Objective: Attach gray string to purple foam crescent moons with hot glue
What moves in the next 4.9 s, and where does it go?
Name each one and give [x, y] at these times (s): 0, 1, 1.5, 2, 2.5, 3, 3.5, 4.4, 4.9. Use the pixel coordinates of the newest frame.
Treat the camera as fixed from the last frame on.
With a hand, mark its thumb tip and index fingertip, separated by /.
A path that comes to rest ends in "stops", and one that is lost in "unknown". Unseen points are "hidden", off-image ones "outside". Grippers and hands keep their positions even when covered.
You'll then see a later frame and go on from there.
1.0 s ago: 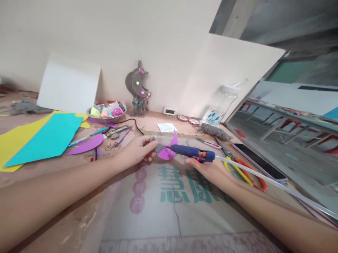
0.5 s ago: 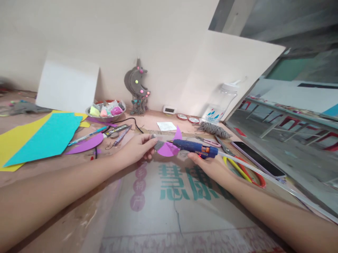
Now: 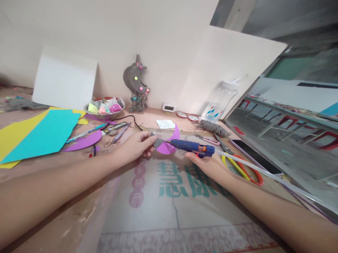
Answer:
blue hot glue gun: [192, 148] [183, 111] [177, 117] stops
purple foam crescent with gray-wrapped tip: [168, 147] [171, 144] [170, 141] [170, 131] [171, 143] [169, 156] [171, 158] stops
gray string: hidden hidden hidden hidden [162, 148] [166, 150] [169, 150] stops
left hand: [159, 138]/[152, 146] [160, 136]/[152, 145] [159, 133]/[153, 142] [156, 131]/[156, 142] [160, 140]/[152, 151] [158, 147]/[162, 145] [164, 161]/[164, 151] [162, 157]/[164, 155] [157, 150]/[160, 152]
right hand: [185, 152]/[184, 152] [181, 116]/[183, 118] [179, 123]/[181, 124] unknown

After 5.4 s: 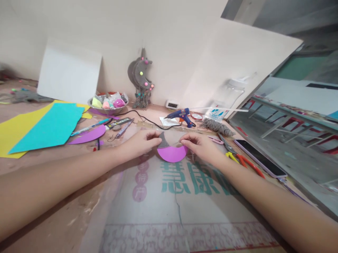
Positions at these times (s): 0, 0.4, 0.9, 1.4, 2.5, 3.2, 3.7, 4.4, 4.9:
purple foam crescent with gray-wrapped tip: [173, 154] [174, 155] [179, 159] [180, 162] [179, 160] [180, 157] [181, 159] [177, 148] [178, 142]
gray string: [173, 145] [178, 141] [174, 147] [169, 150] [180, 146] [175, 146] [173, 149] [165, 139] [165, 138]
left hand: [163, 141]/[163, 145] [166, 138]/[159, 145] [166, 141]/[161, 147] [166, 143]/[159, 148] [167, 141]/[158, 147] [167, 139]/[160, 145] [167, 140]/[161, 147] [164, 133]/[155, 141] [165, 133]/[156, 142]
right hand: [182, 142]/[181, 145] [187, 135]/[189, 139] [185, 140]/[180, 136] [173, 150]/[172, 148] [199, 124]/[191, 124] [183, 139]/[178, 136] [175, 148]/[175, 147] [198, 128]/[189, 127] [178, 142]/[180, 149]

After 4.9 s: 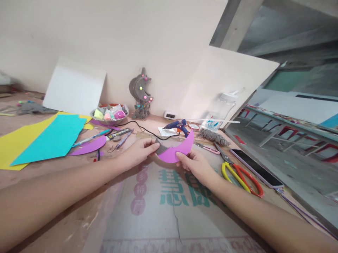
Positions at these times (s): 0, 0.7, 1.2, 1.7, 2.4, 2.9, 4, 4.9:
purple foam crescent with gray-wrapped tip: [175, 153] [177, 154] [177, 154] [162, 172] [163, 175] [163, 174] [162, 176] [160, 177]
pink-handled thread snips: [209, 148] [209, 148] [209, 148] [209, 148] [209, 148] [209, 148] hidden [198, 134]
gray string: [163, 149] [163, 150] [163, 151] [167, 161] [168, 162] [168, 162] [173, 165] [171, 166]
left hand: [163, 144]/[154, 153] [164, 150]/[158, 155] [164, 149]/[155, 155] [160, 150]/[162, 149] [166, 155]/[160, 161] [166, 158]/[160, 165] [161, 153]/[157, 159] [160, 155]/[157, 160]
right hand: [175, 153]/[177, 160] [173, 156]/[174, 163] [173, 157]/[173, 163] [176, 164]/[173, 164] [170, 162]/[175, 168] [171, 160]/[176, 168] [195, 140]/[194, 134] [201, 136]/[196, 130]

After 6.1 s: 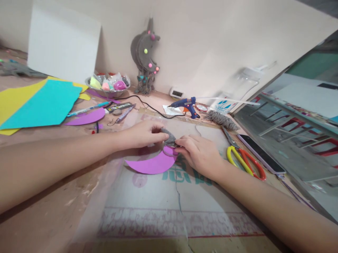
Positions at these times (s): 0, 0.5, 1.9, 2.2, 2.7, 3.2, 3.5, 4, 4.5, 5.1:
blue hot glue gun: [186, 105] [186, 105] [186, 105] [186, 105] [186, 105] [186, 105] [186, 105] [186, 105] [188, 103] [198, 98]
purple foam crescent with gray-wrapped tip: [159, 163] [158, 164] [159, 163] [159, 164] [158, 164] [160, 163] [163, 161] [167, 156] stops
pink-handled thread snips: [175, 145] [174, 146] [173, 147] [175, 148] [174, 147] [184, 142] [207, 119] [210, 133] [203, 130] [203, 130]
gray string: [169, 154] [168, 156] [168, 155] [169, 157] [168, 156] [169, 155] [177, 151] [181, 146] stops
left hand: [168, 137]/[165, 142] [169, 139]/[164, 144] [166, 141]/[161, 145] [167, 139]/[161, 144] [167, 139]/[160, 144] [167, 138]/[162, 143] [169, 135]/[162, 141] [171, 131]/[163, 137] stops
right hand: [176, 150]/[177, 145] [178, 150]/[175, 147] [175, 150]/[176, 149] [177, 150]/[177, 147] [175, 150]/[175, 148] [181, 146]/[181, 139] [202, 125]/[203, 117] [202, 125]/[199, 120] [192, 114]/[194, 106] [191, 106]/[187, 108]

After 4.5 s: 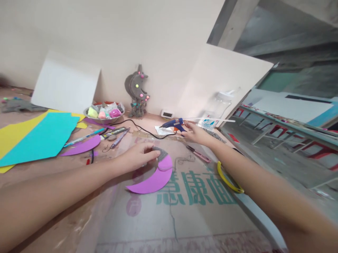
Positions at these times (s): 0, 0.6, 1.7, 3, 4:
blue hot glue gun: [175, 124] [183, 121] [187, 163] stops
gray string: [172, 167] [172, 165] [161, 165] stops
right hand: [180, 134]/[182, 126] [179, 128]/[176, 129] [178, 170]/[182, 172] [177, 168]/[187, 170] [178, 166]/[182, 166]

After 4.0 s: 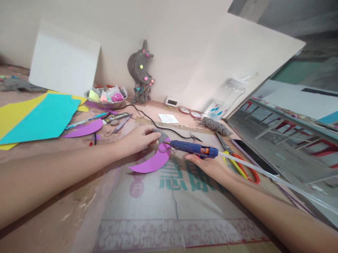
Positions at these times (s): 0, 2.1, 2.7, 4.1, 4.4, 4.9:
blue hot glue gun: [193, 149] [197, 143] [196, 115] [183, 115] stops
gray string: [164, 152] [168, 155] [170, 158] [171, 155] [169, 152] [170, 145]
right hand: [183, 153]/[187, 153] [190, 145]/[192, 152] [192, 120]/[192, 119] [172, 154]/[179, 152] [175, 151]/[175, 151] [176, 143]/[176, 147]

